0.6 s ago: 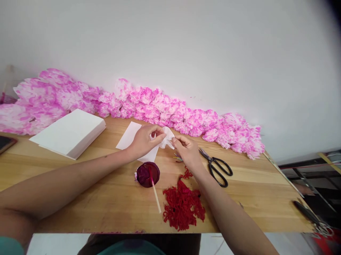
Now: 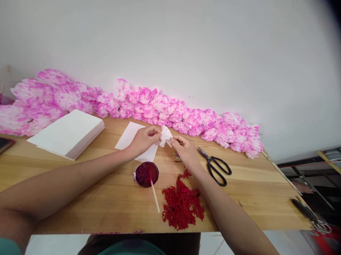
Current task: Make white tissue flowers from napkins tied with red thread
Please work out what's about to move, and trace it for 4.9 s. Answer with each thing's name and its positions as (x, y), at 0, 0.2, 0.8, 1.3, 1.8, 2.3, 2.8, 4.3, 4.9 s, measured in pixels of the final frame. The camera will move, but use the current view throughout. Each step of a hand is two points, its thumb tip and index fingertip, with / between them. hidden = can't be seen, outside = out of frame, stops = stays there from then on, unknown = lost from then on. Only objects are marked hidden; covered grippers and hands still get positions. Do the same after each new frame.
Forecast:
left hand: (162, 135)/(160, 138) (163, 138)/(162, 141) (163, 136)/(161, 137) (166, 139)/(164, 141) (166, 134)/(162, 137) (167, 139)/(165, 143) (167, 139)/(162, 144) (165, 132)/(161, 142) (162, 128)/(161, 140)
right hand: (172, 138)/(168, 139) (172, 138)/(169, 134) (177, 134)/(173, 135) (167, 140)/(166, 138) (175, 136)/(172, 136) (169, 140)/(169, 139) (171, 140)/(169, 138) (181, 132)/(172, 134) (172, 137)/(172, 138)

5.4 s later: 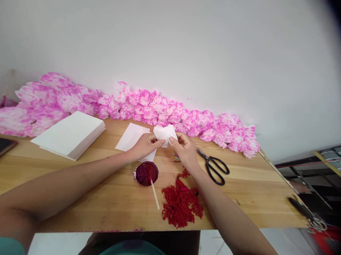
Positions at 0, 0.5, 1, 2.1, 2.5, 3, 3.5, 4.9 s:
white pleated tissue napkin: (165, 134) (165, 130) (167, 132) (166, 141) (167, 141) (166, 140) (165, 136) (165, 135)
left hand: (167, 140)/(165, 144) (163, 134)/(162, 136) (163, 136)/(163, 136) (169, 141)/(168, 133) (166, 144)/(170, 135) (162, 142)/(167, 137) (164, 137)/(163, 135) (161, 136)/(163, 133)
right hand: (171, 138)/(170, 137) (180, 136)/(175, 132) (174, 137)/(177, 123) (167, 143)/(167, 139) (167, 142)/(167, 139) (167, 142)/(167, 139) (182, 133)/(181, 127) (180, 134)/(179, 132)

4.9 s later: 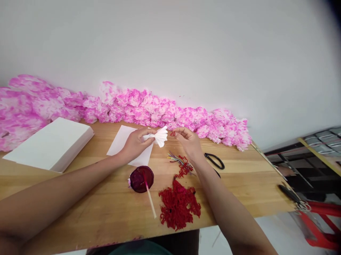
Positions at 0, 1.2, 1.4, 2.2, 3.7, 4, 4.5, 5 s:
white pleated tissue napkin: (159, 136) (157, 137) (158, 136) (158, 138) (160, 139) (163, 144) (164, 145) (160, 136)
strand of red thread: (184, 166) (184, 166) (184, 166) (187, 156) (167, 160) (158, 152) (158, 147) (157, 143)
left hand: (154, 138)/(157, 134) (153, 139)/(154, 136) (153, 139)/(155, 135) (154, 139)/(156, 135) (154, 140)/(157, 136) (157, 143)/(159, 141) (157, 144)/(159, 141) (154, 138)/(156, 136)
right hand: (174, 134)/(173, 132) (202, 169)/(197, 165) (186, 159)/(184, 157) (194, 148)/(194, 149) (173, 148)/(170, 149) (157, 135)/(156, 136) (159, 133)/(162, 135) (158, 139)/(158, 140)

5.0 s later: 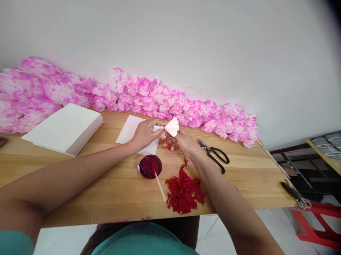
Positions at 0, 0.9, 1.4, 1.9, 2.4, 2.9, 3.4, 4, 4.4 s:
white pleated tissue napkin: (169, 127) (167, 140) (168, 143) (165, 127) (168, 132) (167, 131) (168, 129) (167, 137) (162, 140)
strand of red thread: (166, 133) (169, 133) (170, 134) (160, 131) (162, 131) (161, 131) (163, 127) (166, 131) (163, 136)
left hand: (163, 129)/(165, 127) (159, 135)/(168, 134) (166, 136)/(165, 138) (163, 123)/(161, 124) (166, 127)/(165, 128) (165, 126)/(163, 127) (164, 126)/(163, 127) (163, 133)/(165, 134) (162, 129)/(159, 133)
right hand: (167, 130)/(167, 131) (172, 131)/(170, 132) (171, 132)/(169, 133) (171, 133)/(171, 134) (162, 139)/(164, 143) (155, 138)/(159, 140) (168, 134)/(168, 136) (168, 135)/(168, 135) (166, 141)/(164, 142)

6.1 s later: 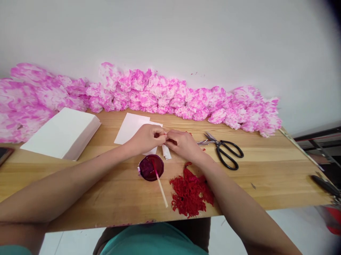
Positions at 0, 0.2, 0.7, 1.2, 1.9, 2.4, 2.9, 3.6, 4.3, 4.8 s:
white pleated tissue napkin: (166, 149) (166, 147) (163, 143) (161, 145) (163, 138) (164, 140) (166, 142) (165, 139) (165, 144) (165, 143)
left hand: (164, 136)/(159, 143) (164, 133)/(164, 140) (168, 135)/(165, 138) (169, 141)/(165, 141) (167, 131)/(164, 134) (167, 135)/(166, 136) (168, 137)/(167, 138) (169, 134)/(162, 133) (164, 136)/(165, 137) (160, 135)/(159, 137)
right hand: (165, 141)/(165, 144) (166, 141)/(165, 145) (167, 139)/(166, 141) (166, 136)/(164, 139) (167, 140)/(161, 141) (177, 134)/(171, 128) (170, 134)/(165, 134) (166, 135)/(165, 137) (167, 141)/(164, 130) (166, 140)/(162, 129)

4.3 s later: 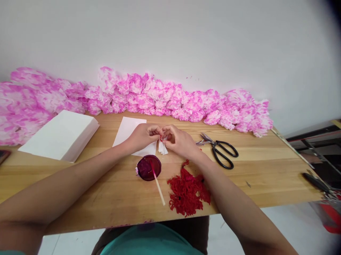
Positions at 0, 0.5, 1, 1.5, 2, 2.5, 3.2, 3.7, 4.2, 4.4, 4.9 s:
white pleated tissue napkin: (163, 145) (162, 144) (164, 143) (166, 139) (163, 131) (164, 135) (160, 140) (165, 137) (164, 135) (162, 136) (162, 133)
left hand: (161, 137)/(162, 138) (158, 136)/(156, 138) (162, 137)/(157, 138) (160, 135)/(156, 137) (160, 134)/(158, 137) (160, 131)/(158, 133) stops
right hand: (164, 142)/(161, 132) (163, 141)/(160, 130) (166, 136)/(159, 134) (167, 137)/(169, 131) (166, 139)/(167, 137) (164, 137)/(167, 138) (167, 135)/(162, 134) (170, 134)/(166, 134) (172, 133)/(167, 133) (168, 134)/(163, 134) (172, 130)/(169, 131)

